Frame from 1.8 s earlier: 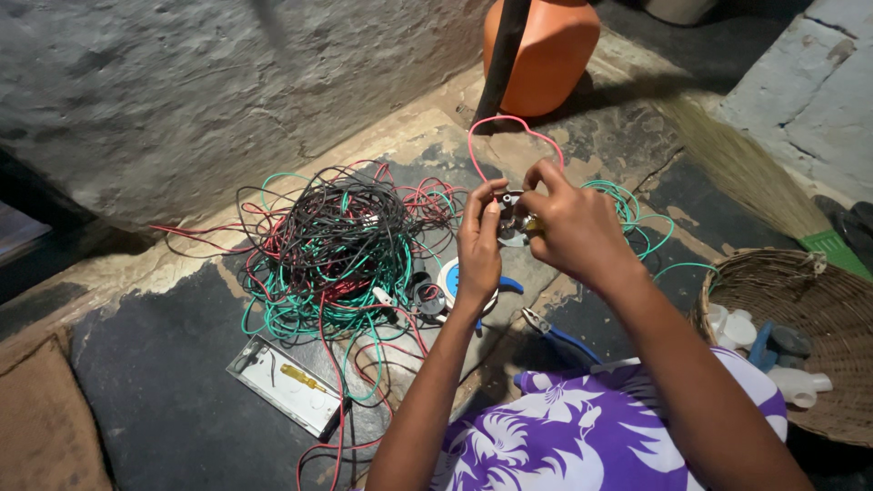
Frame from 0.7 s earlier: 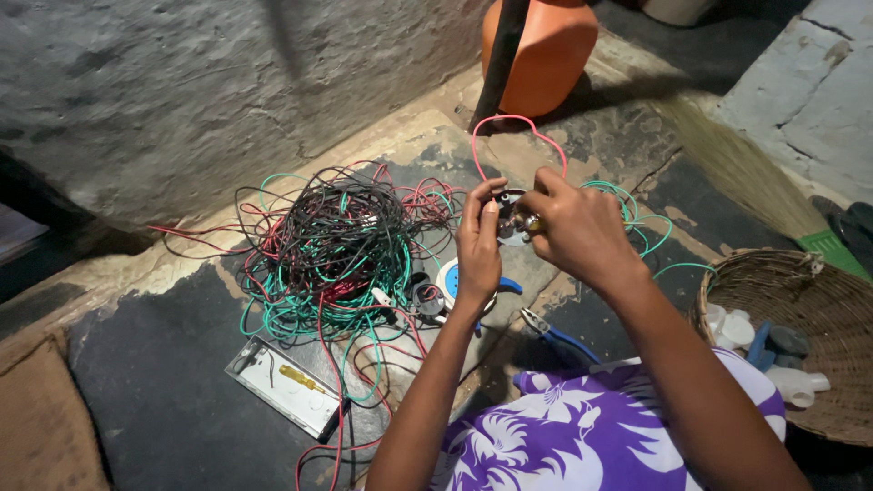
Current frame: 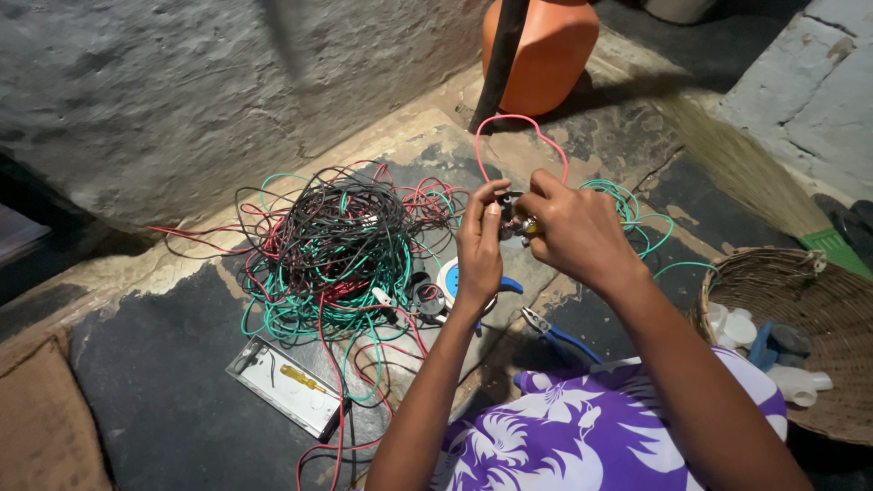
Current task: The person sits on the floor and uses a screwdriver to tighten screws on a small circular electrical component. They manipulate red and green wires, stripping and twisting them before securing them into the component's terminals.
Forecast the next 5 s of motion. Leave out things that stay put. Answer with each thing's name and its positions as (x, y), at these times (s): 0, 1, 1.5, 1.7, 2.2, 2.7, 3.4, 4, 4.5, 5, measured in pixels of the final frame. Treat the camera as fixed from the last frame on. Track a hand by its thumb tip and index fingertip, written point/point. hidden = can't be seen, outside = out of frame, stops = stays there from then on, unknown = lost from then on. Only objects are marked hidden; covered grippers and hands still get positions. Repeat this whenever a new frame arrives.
yellow-handled screwdriver: (533, 228) (529, 226) (526, 222) (535, 221) (633, 189) (552, 198) (552, 201) stops
left hand: (494, 204)/(506, 185) (490, 204)/(503, 185) (489, 203)/(501, 184) (484, 201)/(494, 182) stops
right hand: (533, 228)/(526, 212) (536, 239)/(520, 214) (529, 226)/(519, 214) (513, 220)/(506, 206) (664, 136)/(625, 164) (544, 172)/(541, 186) (545, 173)/(542, 189) (549, 172)/(545, 187) (548, 174)/(545, 187) (541, 178)/(538, 192)

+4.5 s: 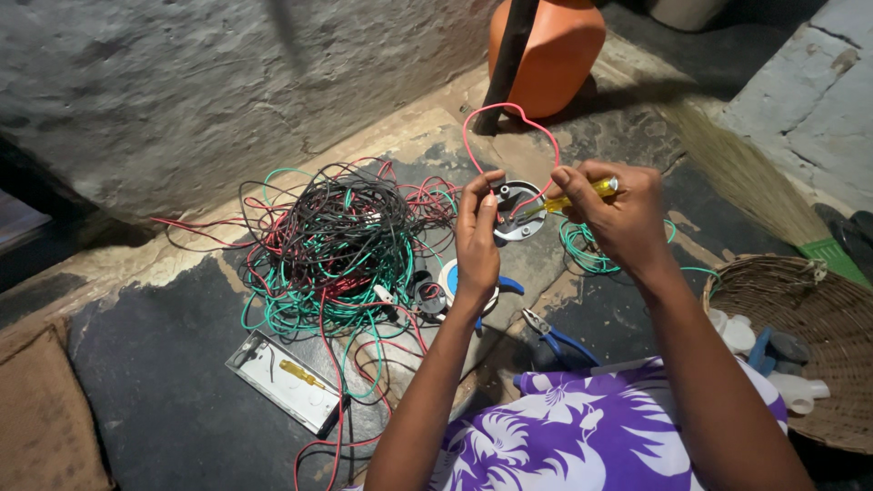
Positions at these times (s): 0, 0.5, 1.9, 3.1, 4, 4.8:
yellow-handled screwdriver: (563, 200) (559, 205) (552, 211) (541, 216) (549, 214) (557, 210)
right hand: (559, 173)/(554, 187) (551, 177)/(547, 191) (546, 228)/(544, 204) (538, 229)/(536, 210) (530, 220)/(541, 211) (542, 223)/(547, 205)

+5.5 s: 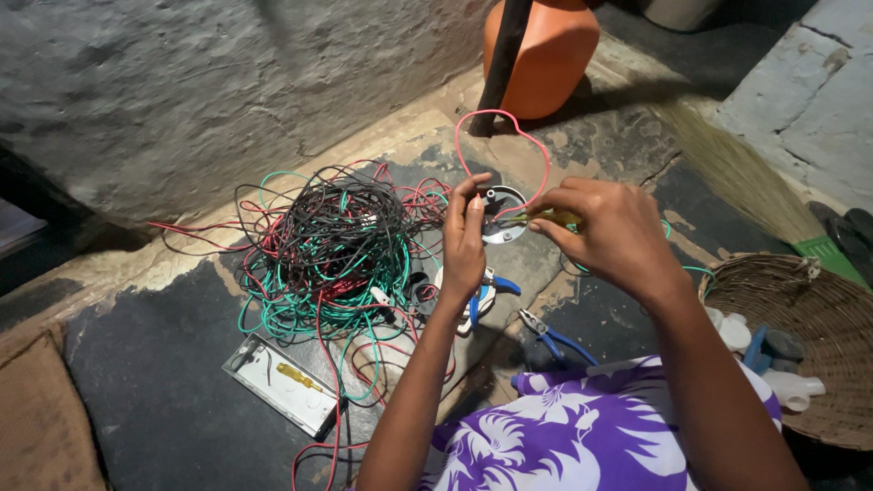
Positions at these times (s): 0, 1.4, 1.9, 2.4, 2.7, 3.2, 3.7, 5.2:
round bulb holder with long red wire loop: (502, 214) (489, 207) (493, 214) (542, 221) (526, 252) (518, 249) (518, 249) hidden
round bulb holder with short red wire: (424, 296) (424, 296) (424, 296) (424, 296) (424, 296) (424, 296) hidden (471, 241)
yellow-handled screwdriver: (546, 217) (594, 150) (545, 199) (568, 205) hidden hidden hidden (539, 239)
left hand: (476, 200)/(487, 178) (489, 208)/(474, 174) (487, 210)/(470, 176) (445, 230)/(446, 220) (407, 233)/(411, 227) (444, 258)/(436, 248) (429, 296)/(426, 290) (442, 207)/(461, 217)
right hand: (534, 230)/(539, 211) (601, 143)/(594, 160) (517, 211)/(522, 215) (554, 222)/(563, 223) (534, 235)/(538, 235) (525, 247)/(532, 255) (539, 251)/(545, 258) (525, 246)/(520, 227)

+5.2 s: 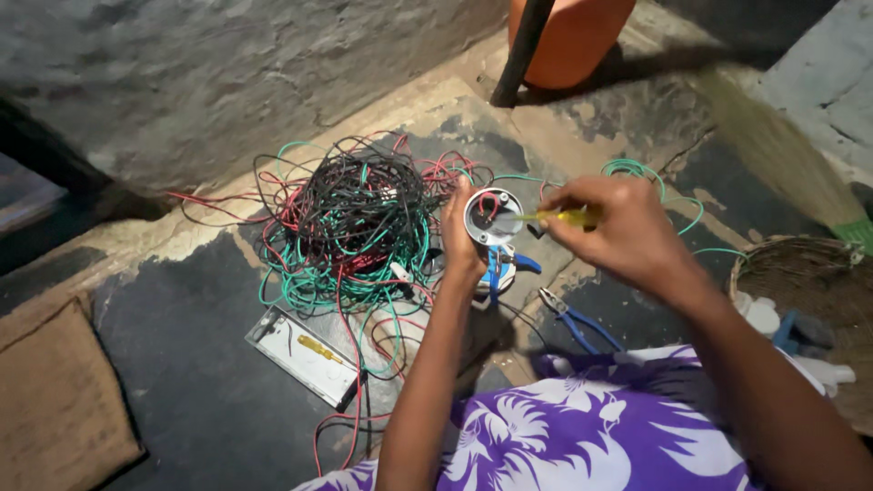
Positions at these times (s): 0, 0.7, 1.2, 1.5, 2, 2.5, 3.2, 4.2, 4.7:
yellow-handled screwdriver: (566, 217) (554, 221) (552, 221) (553, 221) (546, 225) (534, 222) (531, 217) (570, 214) (554, 219)
right hand: (551, 224)/(546, 203) (542, 228)/(543, 213) (539, 228)/(542, 213) (540, 226)/(543, 214) (545, 236)/(540, 219) (552, 234)/(536, 225) (554, 234)/(531, 220) (559, 226)/(558, 207) (548, 231)/(549, 213)

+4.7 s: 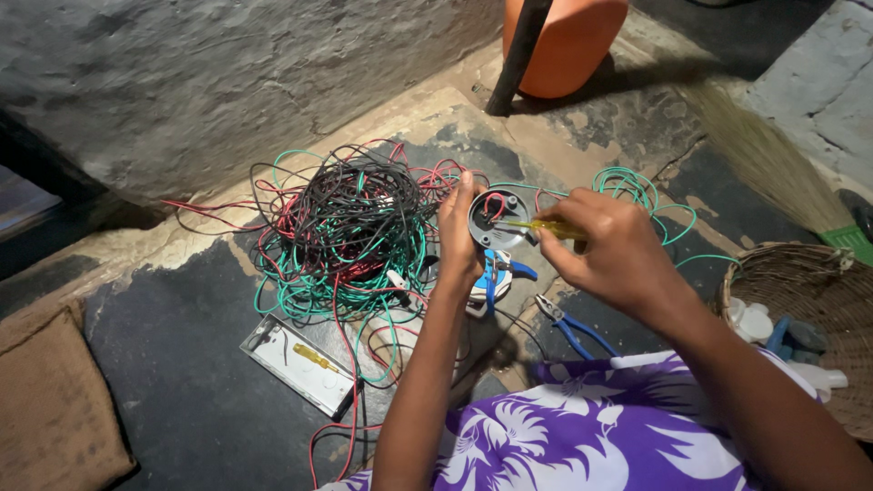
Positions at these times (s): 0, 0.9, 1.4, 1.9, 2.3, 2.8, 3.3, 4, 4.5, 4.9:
round bulb holder with short red wire: (496, 218) (499, 223) (502, 222) (498, 220) (499, 221) (502, 212) (523, 221) (524, 216) stops
yellow-handled screwdriver: (548, 226) (531, 234) (528, 231) (525, 230) (536, 233) (583, 196) (559, 213) (561, 206) (556, 213) (586, 200)
left hand: (464, 176)/(483, 194) (466, 176)/(486, 198) (469, 176)/(490, 198) (464, 175)/(484, 197) (467, 174)/(486, 195) (467, 170)/(487, 192) (484, 177)/(508, 195) (482, 178)/(507, 195) stops
right hand: (542, 238)/(543, 221) (545, 249)/(531, 230) (534, 238)/(547, 232) (541, 241)/(528, 232) (535, 245)/(543, 232) (553, 197)/(569, 175) (525, 218)/(541, 199) (536, 211)/(561, 203) (530, 221)/(541, 204) (541, 198)/(550, 189)

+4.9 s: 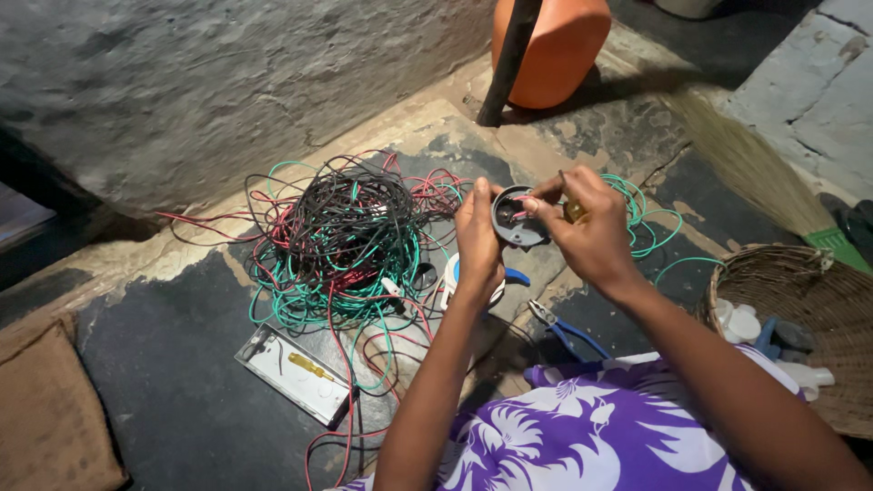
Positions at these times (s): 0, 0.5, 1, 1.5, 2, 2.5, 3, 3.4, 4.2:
round bulb holder with short red wire: (518, 217) (531, 215) (529, 215) (519, 242) (513, 231) (500, 230) (510, 246) (511, 244) (513, 238)
yellow-handled screwdriver: (573, 205) (580, 195) (579, 193) (596, 181) (580, 190) (584, 193) (602, 183) (603, 195) (592, 187)
left hand: (479, 183)/(501, 196) (503, 185)/(520, 177) (500, 182)/(525, 182) (508, 202)/(517, 195) (525, 200)/(523, 183) (509, 195)/(506, 188) (512, 199)/(519, 198) (510, 200)/(519, 202) (529, 203)/(525, 196)
right hand: (530, 204)/(539, 195) (536, 194)/(546, 184) (534, 196)/(540, 185) (549, 181)/(548, 179) (536, 195)/(535, 198) (539, 207)/(529, 202) (554, 194)/(554, 180) (550, 200)/(548, 179) (546, 199)/(538, 199)

